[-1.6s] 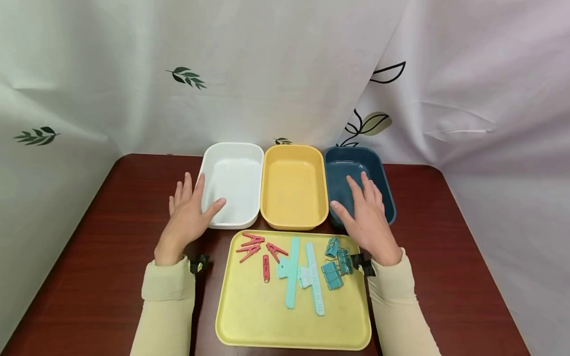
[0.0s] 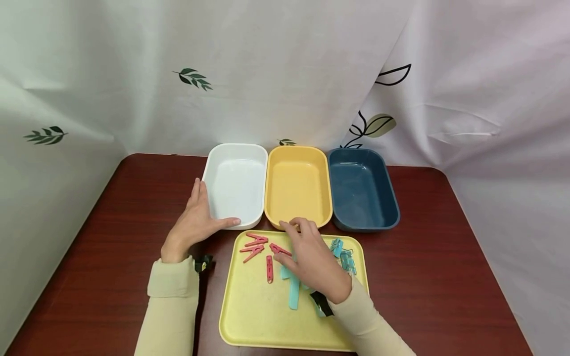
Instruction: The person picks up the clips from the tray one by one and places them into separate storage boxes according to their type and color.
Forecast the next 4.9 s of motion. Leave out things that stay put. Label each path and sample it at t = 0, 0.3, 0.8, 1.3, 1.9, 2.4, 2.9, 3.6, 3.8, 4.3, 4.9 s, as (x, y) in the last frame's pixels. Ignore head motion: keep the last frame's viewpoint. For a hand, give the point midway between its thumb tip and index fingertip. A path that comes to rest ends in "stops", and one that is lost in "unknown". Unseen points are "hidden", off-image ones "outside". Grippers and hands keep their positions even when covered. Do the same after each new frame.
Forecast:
red clothespin: (270, 269) (270, 269) (270, 269) hidden hidden hidden hidden hidden hidden hidden (261, 236)
right hand: (272, 242) (263, 256) (256, 269) (254, 281) (261, 285) (263, 279) (258, 270) (260, 262) (260, 259) (258, 249) (257, 237)

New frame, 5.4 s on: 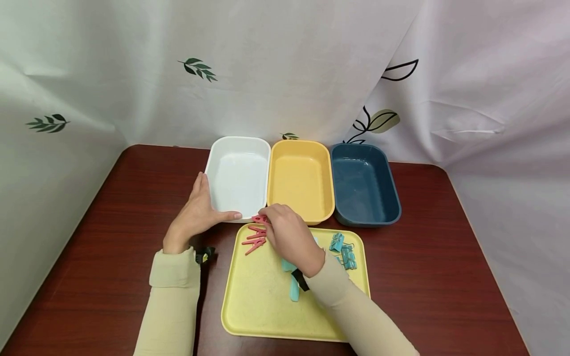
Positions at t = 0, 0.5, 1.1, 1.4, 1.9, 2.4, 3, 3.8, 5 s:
red clothespin: (260, 219) (255, 209) (249, 201) (245, 200) (239, 203) (236, 201) (234, 200) (232, 206) (232, 209)
right hand: (256, 222) (251, 211) (246, 204) (242, 204) (235, 205) (232, 203) (230, 200) (229, 202) (227, 203)

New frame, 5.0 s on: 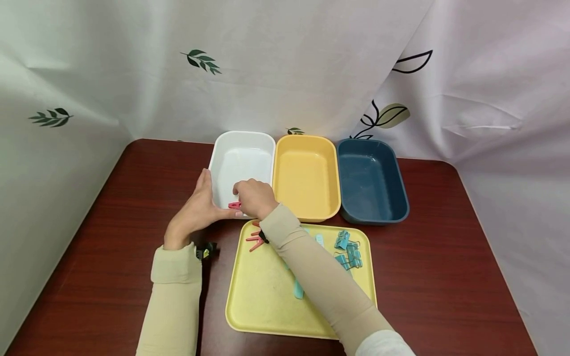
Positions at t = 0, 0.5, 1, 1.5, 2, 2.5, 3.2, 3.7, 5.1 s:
right hand: (231, 200) (231, 198) (234, 193) (237, 196) (238, 200) (240, 208) (242, 229) (242, 235) (243, 243)

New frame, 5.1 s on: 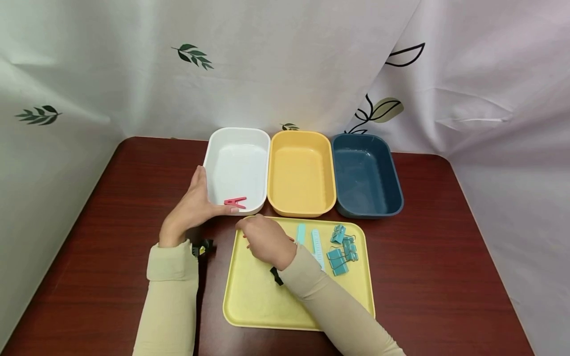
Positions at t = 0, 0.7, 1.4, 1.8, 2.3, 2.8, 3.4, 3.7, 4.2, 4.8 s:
right hand: (238, 240) (241, 240) (244, 239) (243, 237) (242, 234) (241, 230) (242, 222) (241, 216) (246, 209) (249, 200)

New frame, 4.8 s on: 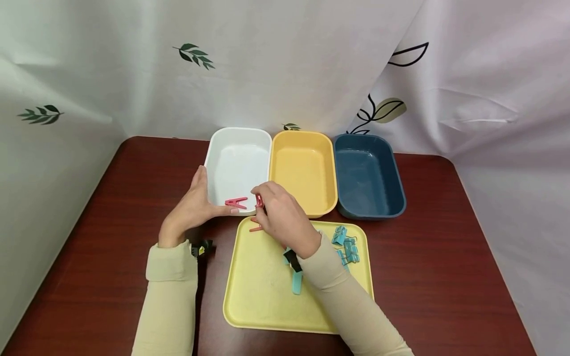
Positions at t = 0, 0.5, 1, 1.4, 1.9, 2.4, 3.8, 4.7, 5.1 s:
red clothespin: (259, 201) (257, 197) (253, 193) (250, 191) (246, 189) (243, 185) (235, 186) (232, 188) (231, 190)
right hand: (250, 200) (251, 197) (247, 194) (247, 191) (242, 192) (240, 187) (231, 187) stops

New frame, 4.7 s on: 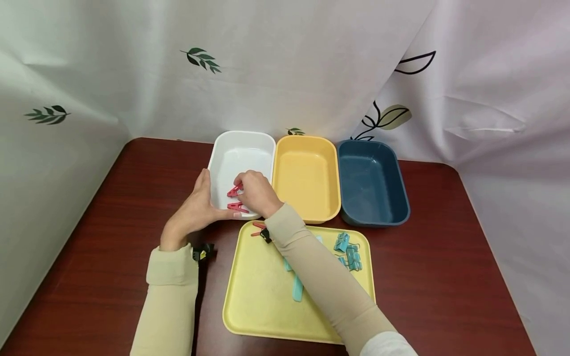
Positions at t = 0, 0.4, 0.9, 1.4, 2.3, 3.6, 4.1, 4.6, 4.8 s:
right hand: (231, 191) (235, 190) (237, 192) (236, 192) (236, 188) (248, 223) (251, 234) stops

